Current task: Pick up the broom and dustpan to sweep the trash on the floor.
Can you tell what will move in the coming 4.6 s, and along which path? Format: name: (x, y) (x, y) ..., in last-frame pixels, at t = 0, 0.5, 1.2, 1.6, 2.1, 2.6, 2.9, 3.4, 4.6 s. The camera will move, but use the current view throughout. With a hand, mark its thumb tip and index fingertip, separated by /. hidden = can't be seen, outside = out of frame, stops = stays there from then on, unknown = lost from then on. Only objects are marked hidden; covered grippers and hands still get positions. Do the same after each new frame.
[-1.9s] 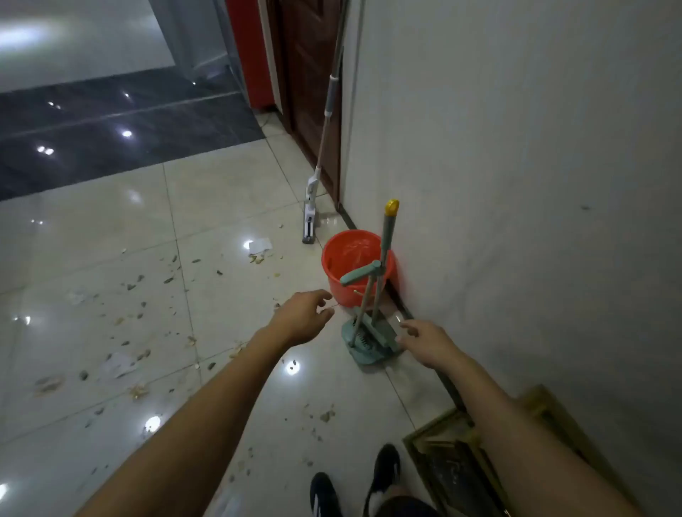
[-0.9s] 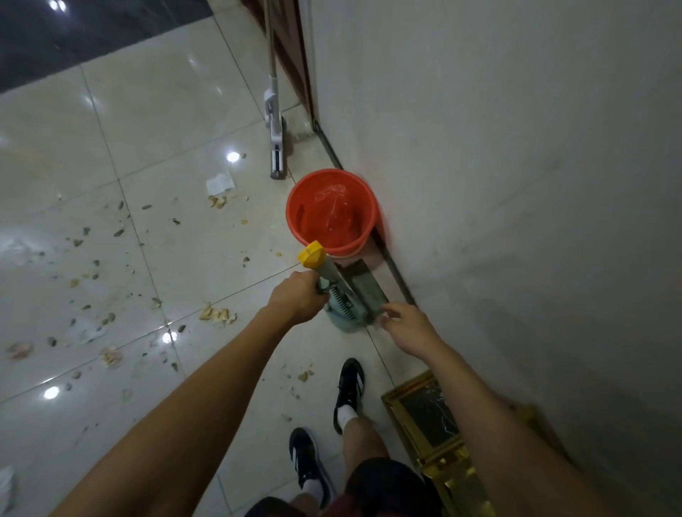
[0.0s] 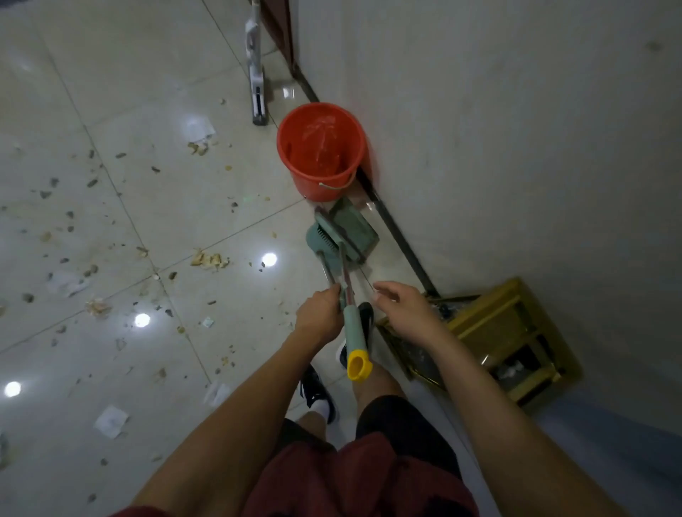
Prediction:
green broom with yellow tip: (347, 284) (366, 309) (368, 306) (372, 306) (375, 297) (360, 273) (335, 268) (275, 321) (362, 351)
green long-handled dustpan: (339, 237) (342, 238) (340, 241) (341, 243) (317, 260) (259, 295) (247, 317) (234, 346) (251, 359)
left hand: (346, 307)/(338, 296) (364, 338)/(359, 318) (365, 344)/(362, 327) (351, 335)/(353, 317) (304, 322)/(307, 302) (246, 360)/(243, 342) (221, 386)/(224, 374) (168, 459)/(171, 429) (199, 490)/(198, 479)
right hand: (374, 295)/(373, 284) (372, 347)/(380, 327) (383, 371)/(374, 365) (385, 368)/(383, 358) (392, 356)/(391, 345) (370, 315)/(374, 309) (347, 306)/(349, 303) (287, 365)/(287, 358) (377, 410)/(372, 407)

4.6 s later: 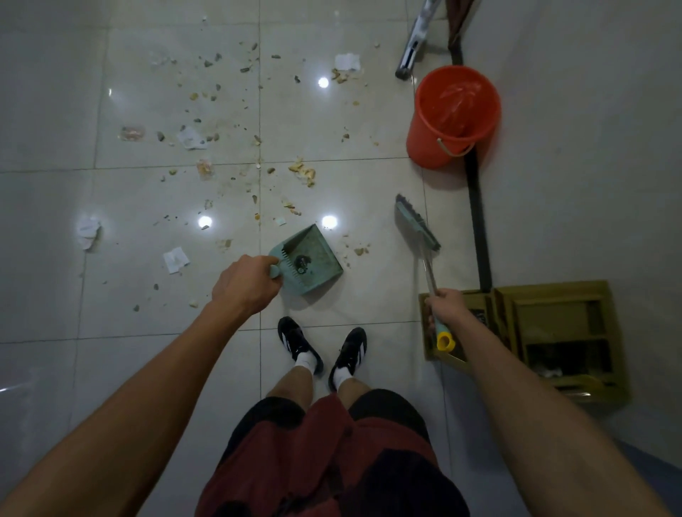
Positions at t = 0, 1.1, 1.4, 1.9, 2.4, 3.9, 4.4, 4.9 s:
green broom with yellow tip: (428, 269) (268, 270) (217, 269) (225, 280) (310, 343) (82, 241) (93, 275) (105, 366)
green long-handled dustpan: (306, 261) (180, 268) (133, 264) (134, 271) (184, 317) outside (10, 337) (65, 462)
square white paper scrap: (176, 259) (176, 259) (176, 259) (176, 259) (176, 259) (58, 248) (35, 278) (175, 260)
left hand: (280, 272)/(279, 269) (154, 284)/(161, 281) (101, 281)/(109, 283) (103, 287)/(110, 289) (145, 327)/(150, 326) outside outside (66, 505)/(74, 505)
right hand: (432, 306)/(427, 303) (257, 307)/(265, 305) (206, 309)/(219, 309) (233, 327)/(232, 319) (300, 392)/(308, 387) (101, 274)/(99, 273) (134, 284)/(133, 286) (147, 351)/(149, 352)

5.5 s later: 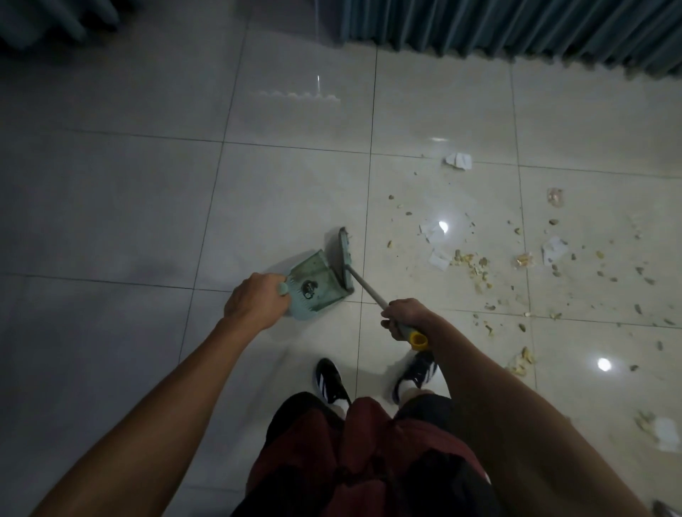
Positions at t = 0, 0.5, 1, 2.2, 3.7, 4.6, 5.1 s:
green broom with yellow tip: (369, 289) (430, 284) (507, 292) (465, 353) (566, 282) (450, 186) (437, 162)
green long-handled dustpan: (313, 286) (389, 297) (467, 305) (422, 381) (537, 300) (420, 182) (406, 152)
left hand: (283, 296)/(287, 292) (355, 308)/(355, 307) (439, 314)/(435, 315) (399, 396)/(397, 401) (510, 313)/(507, 313) (395, 193)/(393, 195) (383, 158)/(380, 161)
right hand: (386, 317)/(385, 319) (467, 312)/(464, 308) (549, 327)/(540, 322) (515, 387)/(511, 383) (606, 327)/(600, 321) (482, 216)/(481, 215) (468, 192)/(466, 195)

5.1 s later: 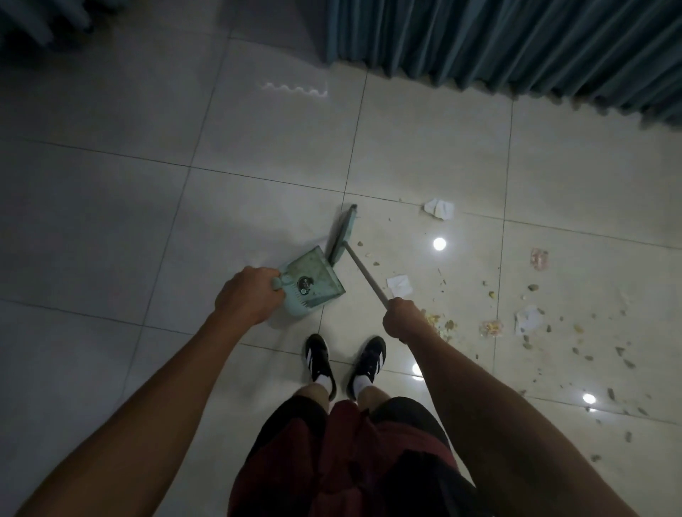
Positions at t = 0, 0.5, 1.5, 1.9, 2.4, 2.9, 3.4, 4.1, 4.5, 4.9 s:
green broom with yellow tip: (364, 272) (381, 293) (540, 444) (538, 401) (453, 271) (414, 204) (443, 172) (449, 207) (473, 278) (502, 356)
green long-handled dustpan: (309, 281) (317, 286) (485, 407) (485, 383) (388, 267) (362, 191) (405, 152) (399, 155) (424, 203) (455, 276)
crumpled white paper: (439, 209) (439, 209) (439, 209) (439, 209) (439, 209) (439, 209) (439, 209) (476, 173) (512, 254) (546, 334)
square white paper scrap: (400, 285) (400, 285) (548, 419) (474, 346) stops
left hand: (278, 291)/(277, 291) (292, 287)/(292, 288) (458, 388)/(457, 391) (454, 364)/(455, 370) (359, 251)/(358, 256) (333, 184)/(331, 187) (372, 143)/(370, 146) (371, 140)/(367, 142) (402, 183)/(400, 186) (435, 251)/(432, 252)
right hand: (391, 315)/(392, 313) (406, 343)/(407, 338) (550, 506)/(542, 491) (545, 471)/(542, 457) (467, 325)/(470, 321) (433, 248)/(436, 248) (458, 212)/(459, 212) (448, 251)/(447, 254) (463, 329)/(461, 327) (484, 406)/(481, 399)

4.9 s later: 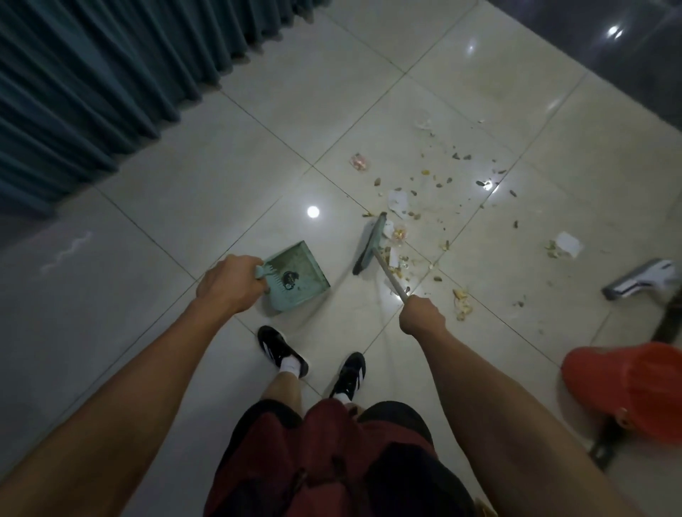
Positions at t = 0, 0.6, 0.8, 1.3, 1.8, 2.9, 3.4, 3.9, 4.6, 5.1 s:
green broom with yellow tip: (388, 273) (326, 260) (280, 254) (227, 240) (278, 195) (371, 126) (368, 147) (360, 197) (343, 315) (370, 214)
green long-handled dustpan: (294, 277) (249, 283) (198, 283) (137, 261) (202, 197) (320, 87) (313, 84) (321, 124) (327, 196) (357, 132)
pink snack wrapper: (359, 162) (359, 162) (359, 162) (359, 162) (359, 162) (359, 162) (413, 200) (415, 214) stops
left hand: (262, 281)/(260, 284) (211, 295)/(209, 299) (160, 300)/(158, 304) (101, 275)/(105, 277) (165, 203)/(165, 204) (295, 73)/(296, 77) (300, 65)/(299, 69) (316, 101)/(322, 105) (334, 165)/(334, 168) (360, 101)/(359, 105)
right hand: (415, 315)/(410, 310) (356, 299)/(357, 298) (313, 290)/(317, 289) (261, 273)/(266, 272) (300, 231)/(305, 232) (384, 161)/(384, 164) (359, 183)/(363, 188) (329, 234)/(328, 239) (297, 330)/(306, 337) (345, 222)/(349, 230)

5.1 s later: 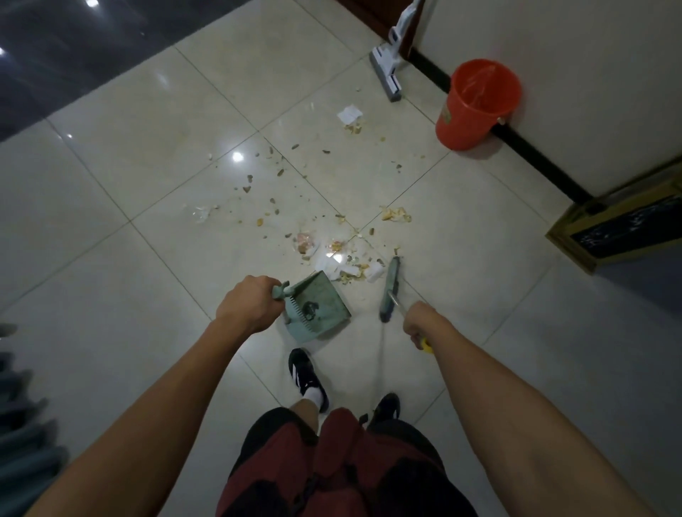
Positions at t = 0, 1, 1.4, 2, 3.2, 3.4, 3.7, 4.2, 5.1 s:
green broom with yellow tip: (397, 304) (326, 217) (255, 206) (137, 204) (158, 194) (183, 206) (221, 218) (220, 202) (108, 127)
green long-handled dustpan: (315, 308) (245, 259) (193, 257) (56, 246) (48, 212) (65, 219) (105, 218) (124, 223) outside
clear plastic scrap: (199, 213) (199, 213) (199, 213) (199, 213) (139, 164) hidden hidden hidden hidden
left hand: (281, 299)/(280, 300) (212, 270)/(214, 270) (155, 276)/(160, 279) (20, 268)/(25, 270) (8, 224)/(12, 225) (26, 227)/(31, 228) (63, 222)/(68, 227) (78, 226)/(81, 232) outside
right hand: (411, 332)/(411, 327) (358, 260)/(358, 248) (299, 233)/(299, 233) (185, 215)/(188, 218) (190, 211)/(196, 211) (211, 228)/(218, 227) (246, 241)/(252, 240) (243, 232)/(251, 232) (141, 149)/(147, 153)

